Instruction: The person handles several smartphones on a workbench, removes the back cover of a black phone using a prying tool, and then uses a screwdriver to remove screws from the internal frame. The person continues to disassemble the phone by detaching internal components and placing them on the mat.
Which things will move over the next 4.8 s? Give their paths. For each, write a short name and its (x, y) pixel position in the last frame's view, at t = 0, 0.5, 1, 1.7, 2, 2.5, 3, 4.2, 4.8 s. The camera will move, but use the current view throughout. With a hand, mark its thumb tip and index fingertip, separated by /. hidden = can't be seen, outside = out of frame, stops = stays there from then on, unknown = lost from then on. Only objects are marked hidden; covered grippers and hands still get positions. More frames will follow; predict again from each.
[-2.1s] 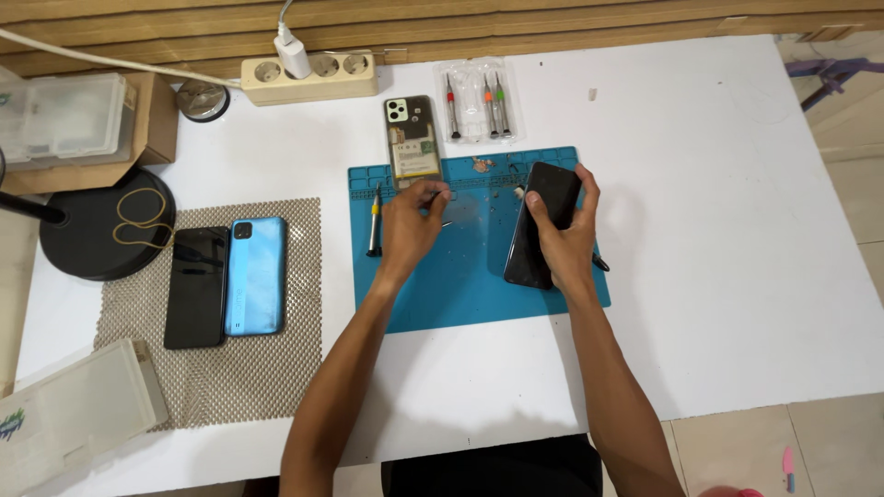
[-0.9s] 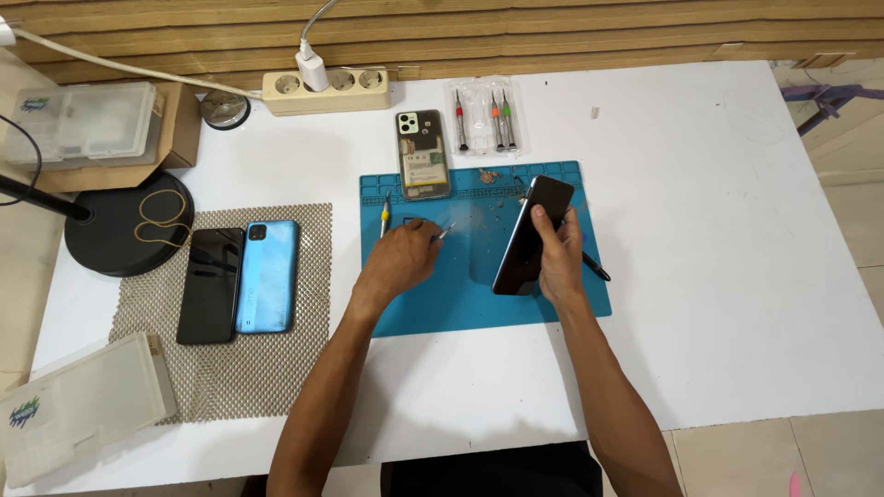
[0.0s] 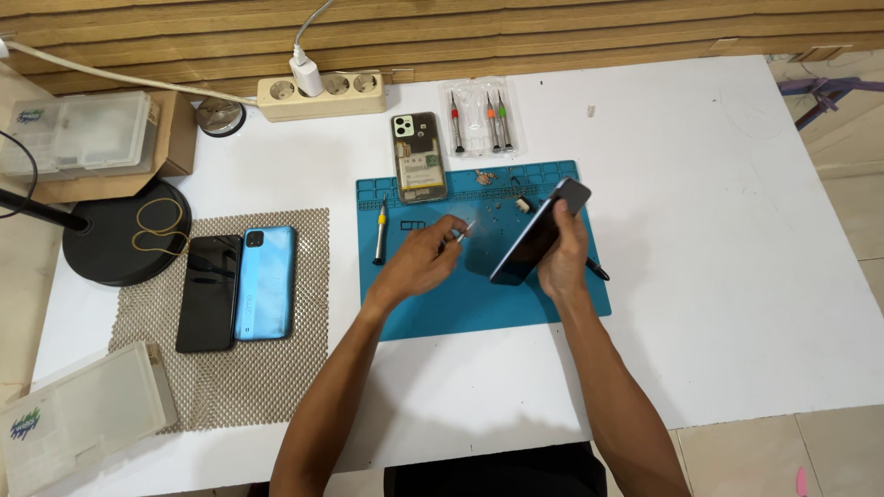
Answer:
black smartphone: (539, 233) (526, 239) (525, 240) (626, 232) (657, 238) (660, 234) (552, 242) (506, 261) (505, 260)
blue prying pick: (581, 234) (581, 234) (581, 234) (581, 234) (581, 234) (542, 228) (500, 222) (474, 231) (465, 232)
silver screwdriver with blue band: (453, 236) hidden hidden hidden (421, 257) stops
left hand: (454, 245)/(463, 235) (501, 234)/(502, 218) (482, 228)/(491, 214) (467, 236)/(458, 221) (575, 225)/(570, 221) (589, 239)/(575, 226) (503, 211)/(505, 213) (472, 230)/(471, 220) (475, 233)/(469, 227)
right hand: (563, 205)/(546, 204) (536, 214)/(530, 209) (536, 215)/(535, 204) (625, 197)/(658, 194) (650, 199)/(697, 196) (657, 197)/(698, 193) (554, 203)/(565, 187) (498, 228)/(517, 210) (480, 245)/(519, 214)

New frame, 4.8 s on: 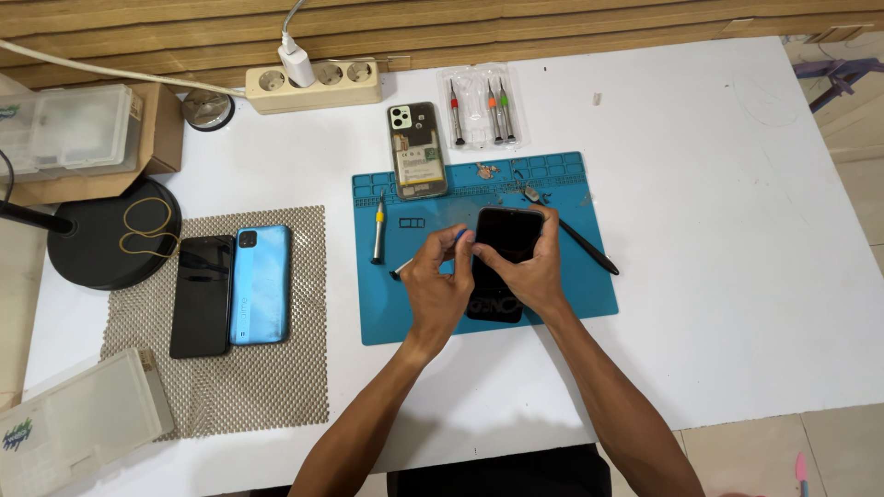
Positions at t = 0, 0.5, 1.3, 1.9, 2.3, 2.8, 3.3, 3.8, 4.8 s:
black smartphone: (503, 264) (507, 263) (507, 269) (507, 269) (507, 269) (504, 270) (506, 268) (522, 258) (533, 245)
blue prying pick: (461, 236) (468, 236) (465, 244) (467, 244) (466, 244) (466, 243) (467, 245) (478, 259) (486, 242)
left hand: (471, 238)/(465, 231) (476, 239)/(472, 227) (470, 255)/(462, 228) (469, 249)/(472, 238) (472, 251)/(471, 240) (472, 248)/(470, 241) (472, 250)/(471, 242) (484, 264)/(480, 256) (476, 255)/(479, 242)
right hand: (477, 249)/(517, 216) (480, 245)/(522, 216) (486, 251)/(519, 214) (486, 253)/(519, 215) (484, 255)/(516, 217) (477, 257)/(516, 226) (482, 256)/(520, 226) (512, 239)/(545, 225) (519, 244)/(536, 228)

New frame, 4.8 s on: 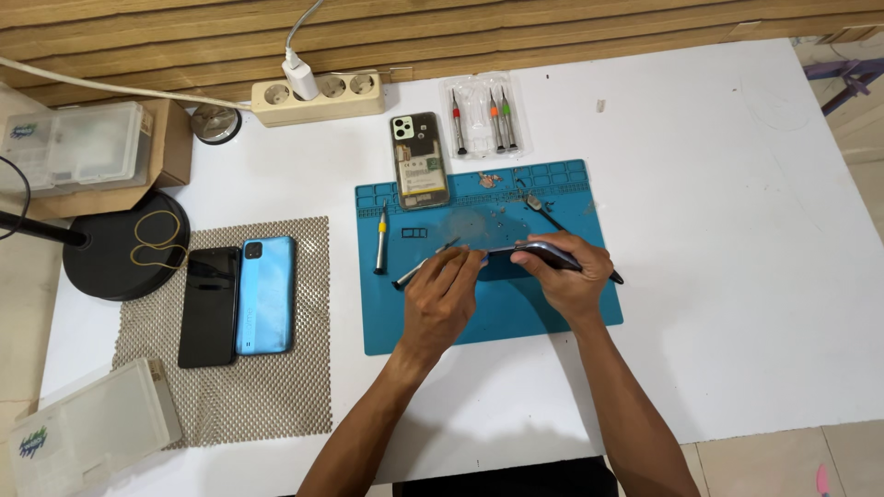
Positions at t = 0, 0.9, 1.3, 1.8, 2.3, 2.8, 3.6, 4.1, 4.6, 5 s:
black smartphone: (530, 258) (521, 255) (523, 248) (526, 247) (514, 249) (493, 270) (493, 283) stops
blue prying pick: (482, 255) (445, 256) (445, 252) (452, 257) (440, 257) (447, 264) (461, 277) stops
left hand: (473, 267)/(475, 255) (450, 265)/(448, 258) (453, 257)/(453, 249) (460, 260)/(462, 257) (448, 261)/(449, 256) (458, 281)/(456, 270) (470, 283)/(463, 265) (458, 274)/(464, 266) stops
right hand: (516, 257)/(532, 241) (551, 236)/(567, 234) (557, 231)/(568, 234) (559, 224)/(571, 234) (532, 251)/(542, 243) (492, 289)/(512, 264) (513, 303)/(477, 250) (504, 310)/(475, 253) (500, 312)/(475, 254) (492, 317)/(474, 253)

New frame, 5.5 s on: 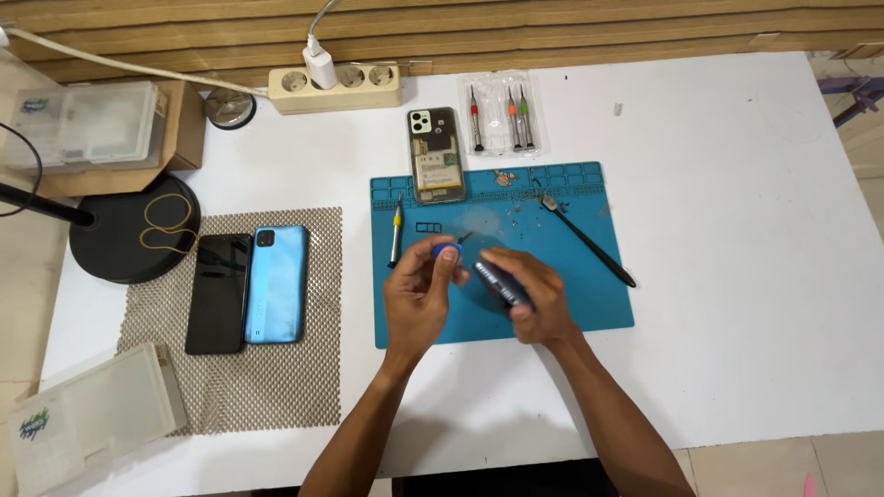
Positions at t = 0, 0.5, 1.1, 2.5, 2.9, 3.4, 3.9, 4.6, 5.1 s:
black smartphone: (503, 286) (551, 254) (561, 254) (554, 246) (549, 264) (512, 259) (524, 268) (523, 265) (530, 255)
blue prying pick: (446, 251) (502, 244) (532, 236) (516, 242) (504, 254) hidden hidden hidden hidden
left hand: (454, 256)/(456, 240) (506, 250)/(509, 238) (536, 240)/(538, 227) (520, 244)/(520, 235) (509, 254)/(507, 246) (469, 252)/(466, 245) (507, 275)/(506, 269) (500, 274)/(499, 267) (475, 258)/(475, 246)
right hand: (519, 307)/(488, 255) (599, 250)/(522, 238) (617, 242)/(568, 243) (602, 237)/(553, 233) (600, 274)/(524, 238) (548, 273)/(507, 252) (537, 281)/(526, 258) (547, 256)/(529, 253) (572, 240)/(558, 269)

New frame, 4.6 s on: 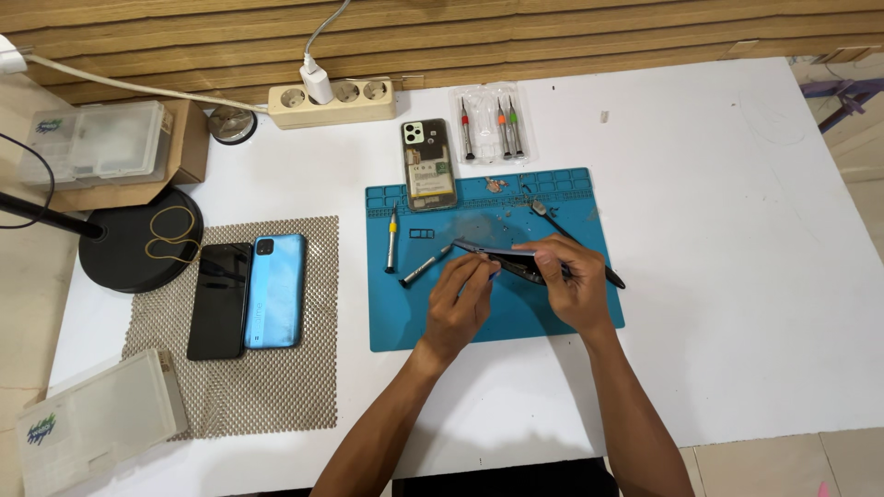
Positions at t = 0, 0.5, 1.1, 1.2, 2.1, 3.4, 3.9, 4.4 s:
black smartphone: (514, 262) (522, 253) (525, 244) (526, 244) (531, 240) (538, 235) (530, 229) (473, 244)
blue prying pick: hidden hidden hidden hidden (463, 225) (404, 218) (400, 224) (400, 224)
left hand: (492, 272)/(491, 264) (469, 257)/(468, 245) (461, 242)/(465, 229) (464, 240)/(467, 225) (470, 228)/(471, 217) (410, 220)/(406, 212) (486, 237)/(449, 211) (474, 259)/(452, 204)
right hand: (536, 253)/(520, 251) (561, 238)/(550, 268) (576, 233)/(546, 243) (579, 228)/(546, 237) (603, 217)/(567, 237) (612, 208)/(578, 228) (603, 227)/(560, 244) (486, 289)/(492, 226)

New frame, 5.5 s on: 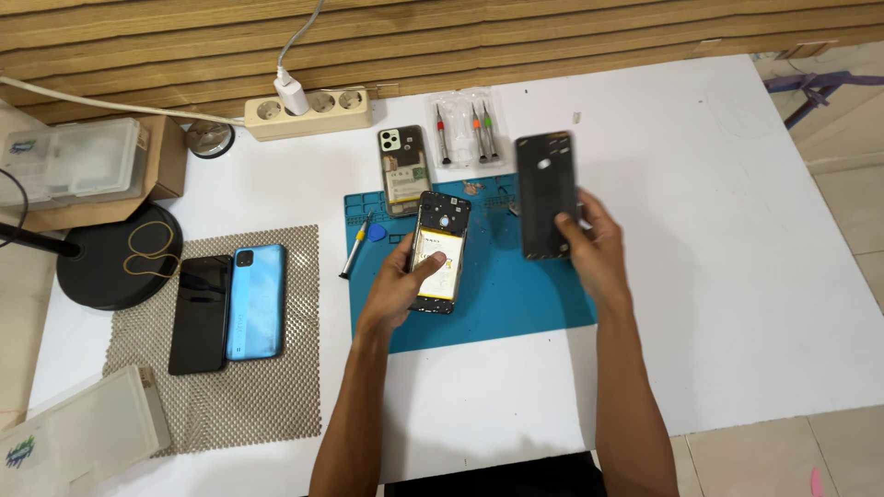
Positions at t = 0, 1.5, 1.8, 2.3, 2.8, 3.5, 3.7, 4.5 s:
black smartphone: (439, 253) (467, 278) (464, 281) (462, 276) (449, 277) (452, 278) (455, 274) (440, 281)
black phone back cover: (547, 195) (567, 201) stops
silver screwdriver with blue band: (386, 274) (386, 274) (405, 266) (406, 257) (418, 241) (416, 240) (400, 226) (416, 224)
left hand: (444, 257)/(438, 232) (459, 282)/(464, 240) (405, 259)/(400, 236) (399, 254)/(399, 244) (418, 240)/(408, 215) (443, 259)/(405, 218) (429, 249)/(389, 212) (444, 252)/(419, 215)
right hand: (561, 218)/(571, 189) (515, 250)/(519, 234) (493, 315)/(495, 247) (483, 311)/(491, 236) (463, 267)/(472, 226) (462, 295)/(467, 251) (480, 313)/(494, 229) (462, 317)/(470, 246)

